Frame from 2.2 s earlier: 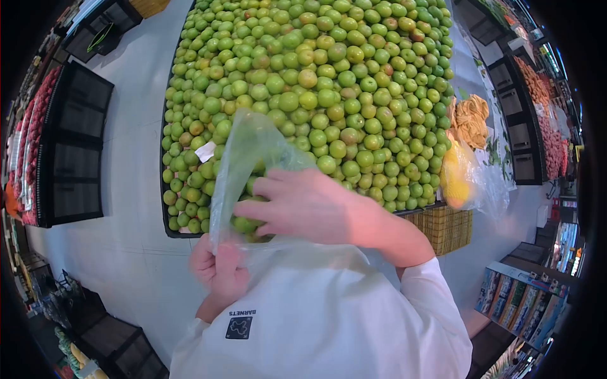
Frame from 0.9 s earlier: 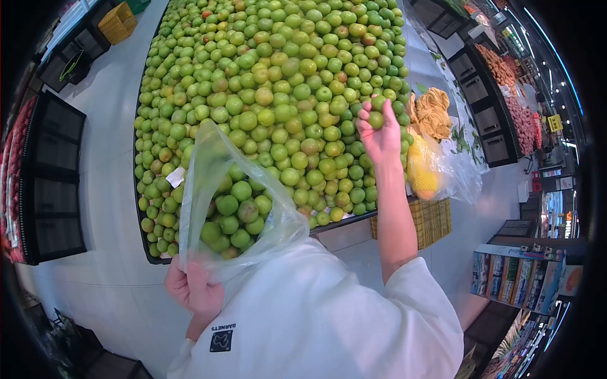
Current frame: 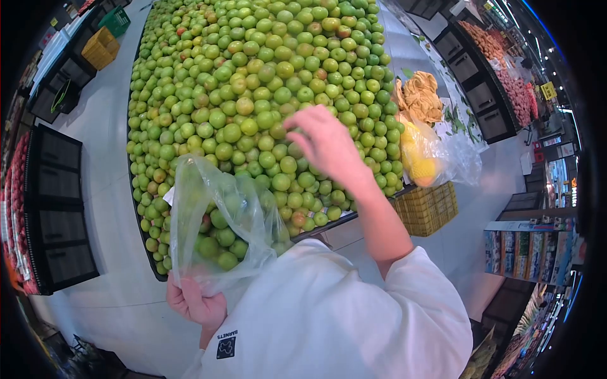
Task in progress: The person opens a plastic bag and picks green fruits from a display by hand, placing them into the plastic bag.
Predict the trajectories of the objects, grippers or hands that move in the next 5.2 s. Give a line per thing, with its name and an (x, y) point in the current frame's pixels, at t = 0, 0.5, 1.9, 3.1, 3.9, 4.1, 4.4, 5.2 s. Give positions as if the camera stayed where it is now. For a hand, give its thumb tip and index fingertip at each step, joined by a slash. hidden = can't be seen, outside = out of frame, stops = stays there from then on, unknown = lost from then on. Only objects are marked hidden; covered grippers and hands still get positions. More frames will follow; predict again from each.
clear plastic bag: (225, 227) (223, 227) (214, 226) (239, 222) (239, 222) (237, 224) (237, 221) (235, 226)
pair of green fruits: hidden hidden hidden (314, 135) (315, 134) (318, 130) (298, 179) hidden
left hand: (184, 280)/(190, 272) (179, 278)/(191, 281) (176, 283)/(189, 287) (177, 280)/(189, 289) (181, 286)/(191, 285) (181, 283)/(192, 287) (184, 283)/(193, 287) (164, 281)/(178, 287)
right hand: (295, 138)/(291, 126) (309, 130)/(308, 116) (232, 256)/(201, 238) (309, 144)/(308, 124) (307, 143)/(307, 124) (313, 133)/(320, 115) (296, 190)/(281, 161) (283, 159)/(285, 145)

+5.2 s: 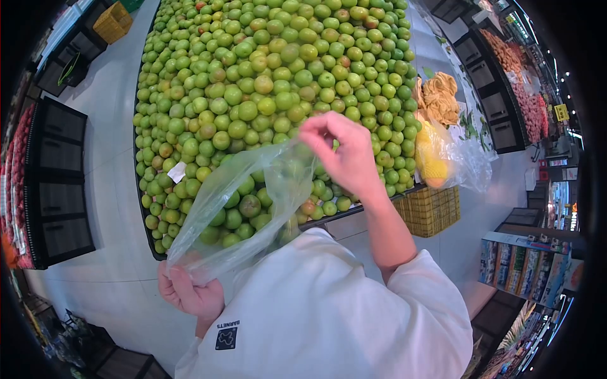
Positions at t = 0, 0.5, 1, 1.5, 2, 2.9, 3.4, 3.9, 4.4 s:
green fruit: hidden (321, 137) (340, 117) (325, 109) hidden hidden hidden hidden hidden
left hand: (164, 264)/(180, 272) (168, 264)/(183, 276) (174, 270)/(181, 254) (172, 272)/(179, 256) (176, 273)/(184, 263) (176, 274)/(185, 264) (175, 271)/(182, 256) (175, 268)/(184, 255) (173, 269)/(184, 264)
right hand: (305, 142)/(308, 127) (315, 145)/(314, 127) (330, 115)/(334, 104) (327, 111)/(326, 99) (224, 238)/(207, 217) (375, 116)/(368, 99) (378, 119)/(363, 103) (392, 102)/(371, 84) (222, 221)/(208, 202)

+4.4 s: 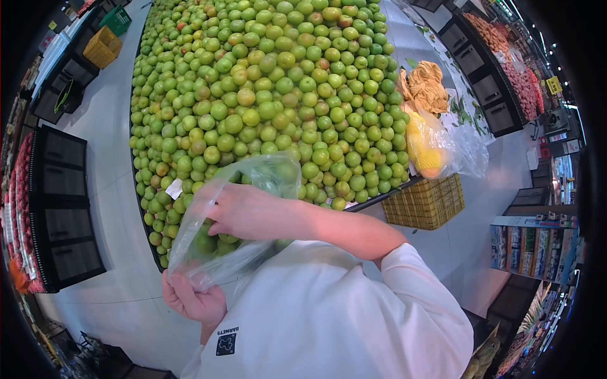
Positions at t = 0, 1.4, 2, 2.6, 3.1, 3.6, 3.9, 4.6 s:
clear plastic bag: (237, 218) (237, 209) (229, 207) (238, 212) (238, 211) (237, 211) (238, 210) (228, 213)
green fruit: hidden (372, 102) (211, 225) hidden hidden hidden hidden hidden
pair of green fruits: hidden hidden hidden hidden (386, 125) (377, 131) (377, 116) hidden
right hand: (214, 231)/(200, 214) (365, 107)/(376, 94) (228, 249)/(212, 230) (363, 118)/(365, 106) (379, 127)/(385, 113) (375, 136)/(374, 120) (384, 103)/(364, 96) (224, 234)/(198, 212)

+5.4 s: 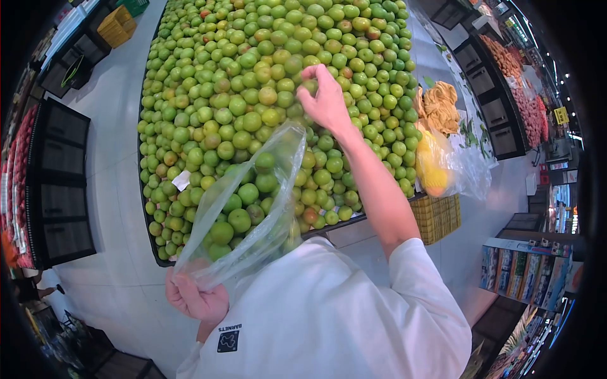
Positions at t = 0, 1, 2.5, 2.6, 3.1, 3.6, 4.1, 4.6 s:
clear plastic bag: (249, 208) (240, 207) (247, 209) (247, 210) (246, 208) (236, 210) (238, 213) (232, 213)
green fruit: hidden (308, 91) (303, 90) (303, 90) (306, 103) hidden hidden hidden
left hand: (171, 275)/(186, 280) (176, 276)/(187, 267) (179, 279)/(192, 275) (178, 279)/(191, 275) (184, 274)/(195, 272) (174, 277)/(190, 280) (172, 280)/(189, 280) (250, 248)/(174, 207)
right hand: (303, 90)/(306, 75) (225, 236)/(203, 220) (300, 98)/(305, 84) (302, 96)/(307, 81) (310, 112)/(298, 87) (232, 249)/(197, 234) (283, 175)/(279, 148) (271, 173)/(270, 171)

